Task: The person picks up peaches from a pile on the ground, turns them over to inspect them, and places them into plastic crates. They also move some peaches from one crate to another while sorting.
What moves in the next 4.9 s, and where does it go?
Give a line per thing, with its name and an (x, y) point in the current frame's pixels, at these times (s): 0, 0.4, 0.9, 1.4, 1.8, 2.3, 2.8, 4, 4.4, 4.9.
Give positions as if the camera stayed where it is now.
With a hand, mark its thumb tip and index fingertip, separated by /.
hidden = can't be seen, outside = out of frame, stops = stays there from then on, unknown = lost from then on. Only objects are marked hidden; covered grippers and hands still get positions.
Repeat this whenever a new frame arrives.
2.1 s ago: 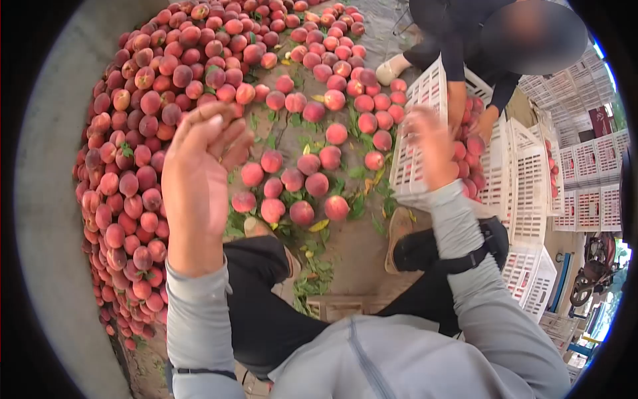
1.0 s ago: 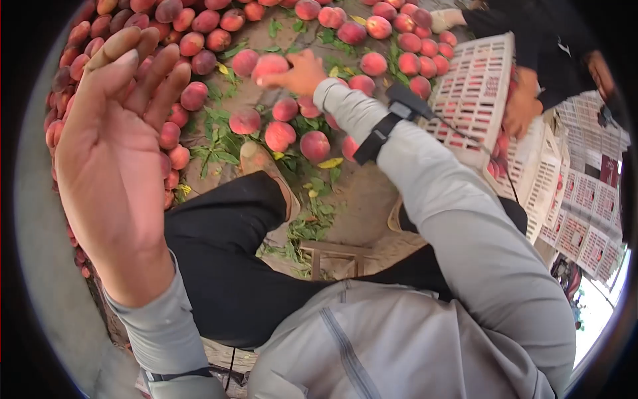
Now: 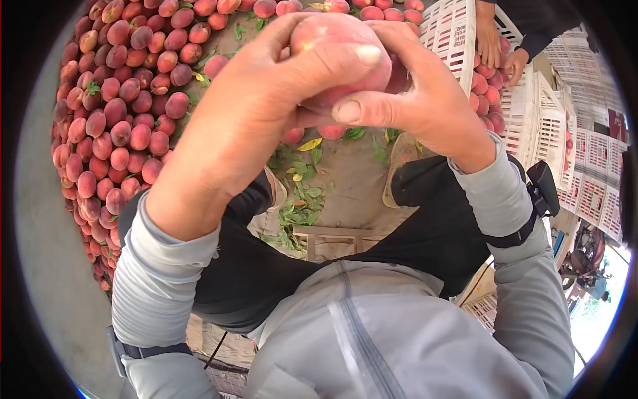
large red peach: (339, 60) (275, 49) (256, 29) (514, 273) (589, 338) (554, 273) (444, 46) (464, 92) (561, 56) (512, 70)
bright red peach: (396, 75) (396, 97) (504, 125) (522, 115) (517, 88) (502, 81) (534, 96) (444, 154) (541, 80) (497, 88)
left hand: (360, 34)/(359, 34) outside outside unknown
right hand: (339, 104)/(346, 35) (382, 13)/(358, 26) (444, 25)/(433, 25) (490, 18)/(484, 23) outside/(487, 10) (477, 9)/(462, 7) (520, 66)/(480, 37) (460, 133)/(421, 56) (558, 55)/(534, 38) (509, 63)/(509, 70)

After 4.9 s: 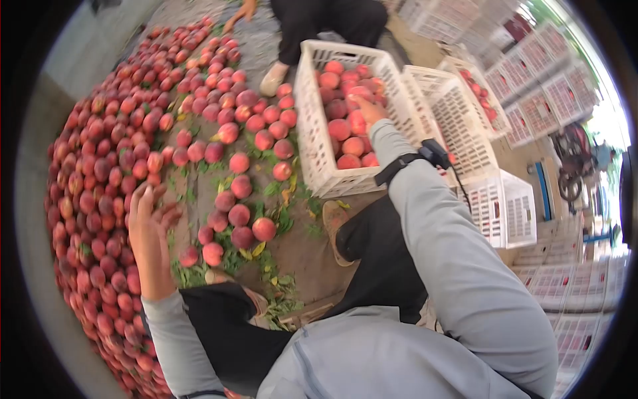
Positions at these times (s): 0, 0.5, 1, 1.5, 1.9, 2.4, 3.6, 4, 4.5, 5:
large red peach: (359, 98) (344, 94) (370, 55) (454, 217) (492, 233) hidden hidden hidden hidden hidden
bright red peach: (359, 122) (341, 122) hidden hidden hidden hidden hidden hidden hidden hidden
red and yellow peach: (263, 228) (263, 228) (263, 228) (263, 228) (263, 228) (263, 228) hidden (254, 231) (173, 214) (200, 204)
crimson peach: (242, 236) (242, 236) (242, 236) (242, 236) (242, 236) (242, 236) (242, 236) (229, 226) (191, 183) (249, 143)
dusky red peach: (239, 214) (239, 214) (239, 214) (239, 214) (239, 214) (239, 214) hidden (234, 209) (229, 221) (285, 191)
left hand: (145, 191)/(151, 182) (119, 208)/(124, 197) (124, 202)/(130, 190) (138, 219)/(148, 211) (142, 213)/(150, 199) (96, 209)/(104, 191) (112, 219)/(119, 209) (117, 214)/(123, 207) (175, 226)/(164, 201) (185, 219)/(199, 176)
right hand: (351, 95)/(364, 96) (333, 95)/(353, 93) (386, 57)/(369, 53) (464, 217)/(454, 206) (500, 231)/(492, 227) (439, 85)/(412, 81) (247, 242)/(228, 223) (232, 239)/(225, 217) (203, 169)/(175, 197) (258, 143)/(241, 155)

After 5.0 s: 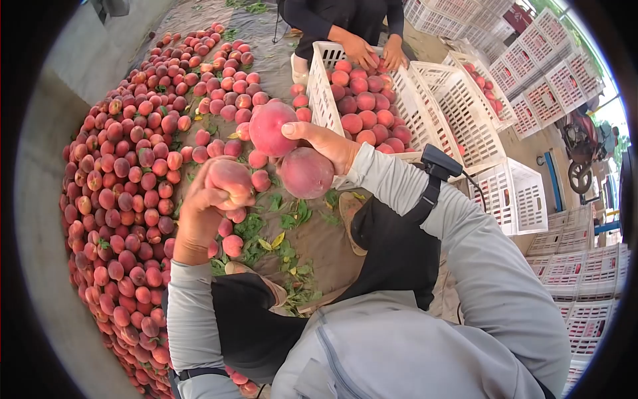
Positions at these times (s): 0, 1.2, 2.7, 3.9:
red and yellow peach: (229, 182) (280, 202) (324, 113) hidden
crimson peach: (273, 129) (283, 100) (359, 82) hidden
dusky red peach: (306, 173) (284, 151) hidden hidden
left hand: (218, 191)/(230, 156) (268, 158)/(288, 164) (315, 93)/(330, 94) (177, 172)/(171, 154)
right hand: (284, 124)/(267, 139) (295, 95)/(273, 103) (385, 71)/(360, 75) (522, 135)/(513, 132)

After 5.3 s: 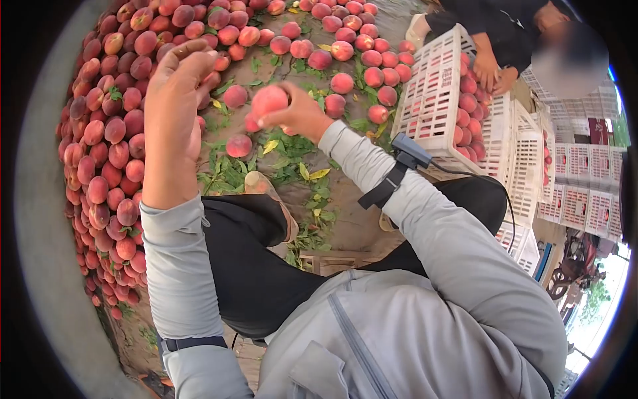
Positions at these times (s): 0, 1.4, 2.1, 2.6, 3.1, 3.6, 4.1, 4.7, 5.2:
bright red peach: (269, 104) (209, 62) (409, 104) (477, 70) hidden hidden hidden hidden hidden
dusky red peach: hidden (289, 96) (419, 159) (479, 92) hidden hidden hidden hidden hidden
pinkish red peach: (335, 104) (335, 104) (335, 104) (335, 104) (333, 104) hidden hidden (404, 117) (436, 165)
dusky red peach: (238, 146) (238, 146) (238, 146) (238, 146) (238, 146) (236, 146) (236, 140) (355, 51) (415, 107)
left hand: (208, 49)/(207, 45) (191, 31)/(207, 29) (418, 121)/(423, 84) (271, 18)/(268, 11) (208, 41)/(211, 33) (184, 54)/(193, 42) (204, 48)/(211, 39) (397, 62)/(372, 26) (451, 102)/(435, 82)
right hand: (260, 123)/(267, 89) (295, 84)/(284, 74) (431, 107)/(387, 97) (489, 86)/(477, 79) (326, 110)/(328, 99) (237, 153)/(239, 143) (238, 150)/(246, 131) (381, 87)/(386, 46) (441, 133)/(420, 107)

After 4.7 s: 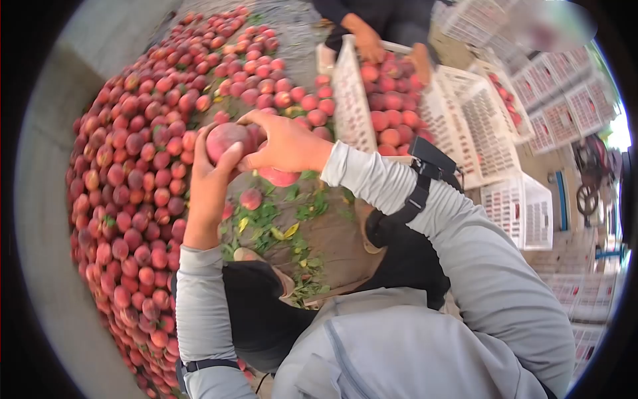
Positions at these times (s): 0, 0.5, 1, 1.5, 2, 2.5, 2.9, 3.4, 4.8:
pinkish red peach: (279, 174) (337, 191) (364, 109) hidden hidden hidden hidden hidden hidden
dusky red peach: (227, 145) (308, 153) (372, 79) hidden hidden hidden hidden hidden hidden
pinkish red peach: (301, 125) (301, 125) (301, 125) (301, 125) (302, 131) (288, 131) (275, 131) (261, 179) hidden
red peach with pale patch: (266, 117) (266, 117) (266, 117) (266, 117) (266, 117) (265, 117) (268, 116) (231, 152) hidden
left hand: (237, 146)/(221, 125) (298, 142)/(295, 127) (213, 127)/(220, 122) (179, 159)/(183, 153) (171, 170)/(175, 165) (174, 173)/(177, 168) (178, 176)/(183, 171) (213, 161)/(214, 150) (182, 183)/(185, 169)
right hand: (244, 167)/(242, 128) (309, 170)/(301, 151) (380, 79)/(367, 84) (301, 98)/(311, 86) (296, 137)/(301, 124) (260, 120)/(259, 110) (263, 120)/(264, 108) (248, 130)/(220, 156) (258, 121)/(257, 108)

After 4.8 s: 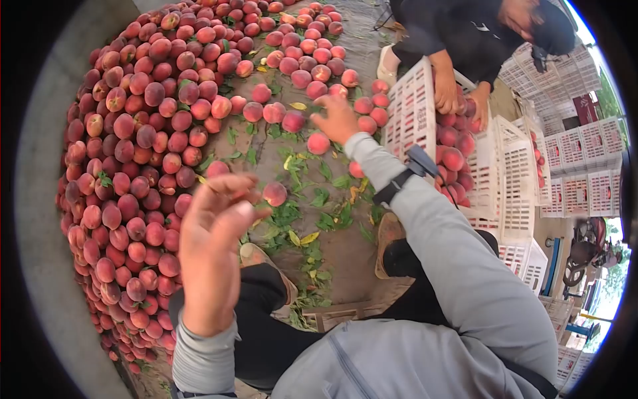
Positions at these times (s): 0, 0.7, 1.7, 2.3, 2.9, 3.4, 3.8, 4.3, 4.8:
large crimson peach: (293, 121) (273, 136) (467, 221) (493, 231) (480, 280) (524, 287) hidden hidden hidden
creased pink peach: (274, 113) (274, 113) (274, 113) (274, 113) (274, 113) (274, 113) (274, 113) (274, 113) (283, 122)
left hand: (243, 208)/(245, 182) (277, 208)/(278, 196) (375, 217)/(365, 188) (368, 180)/(387, 162) (343, 180)/(337, 165) (338, 195)/(336, 187) (343, 236)/(338, 224) (272, 138)/(278, 122) (294, 127)/(289, 114)
right hand: (317, 116)/(319, 101) (268, 134)/(270, 126) (500, 218)/(449, 180) (497, 228)/(473, 190) (493, 278)/(481, 272) (528, 291)/(525, 286) (547, 239)/(541, 225) (455, 203)/(450, 189) (440, 201)/(434, 189)

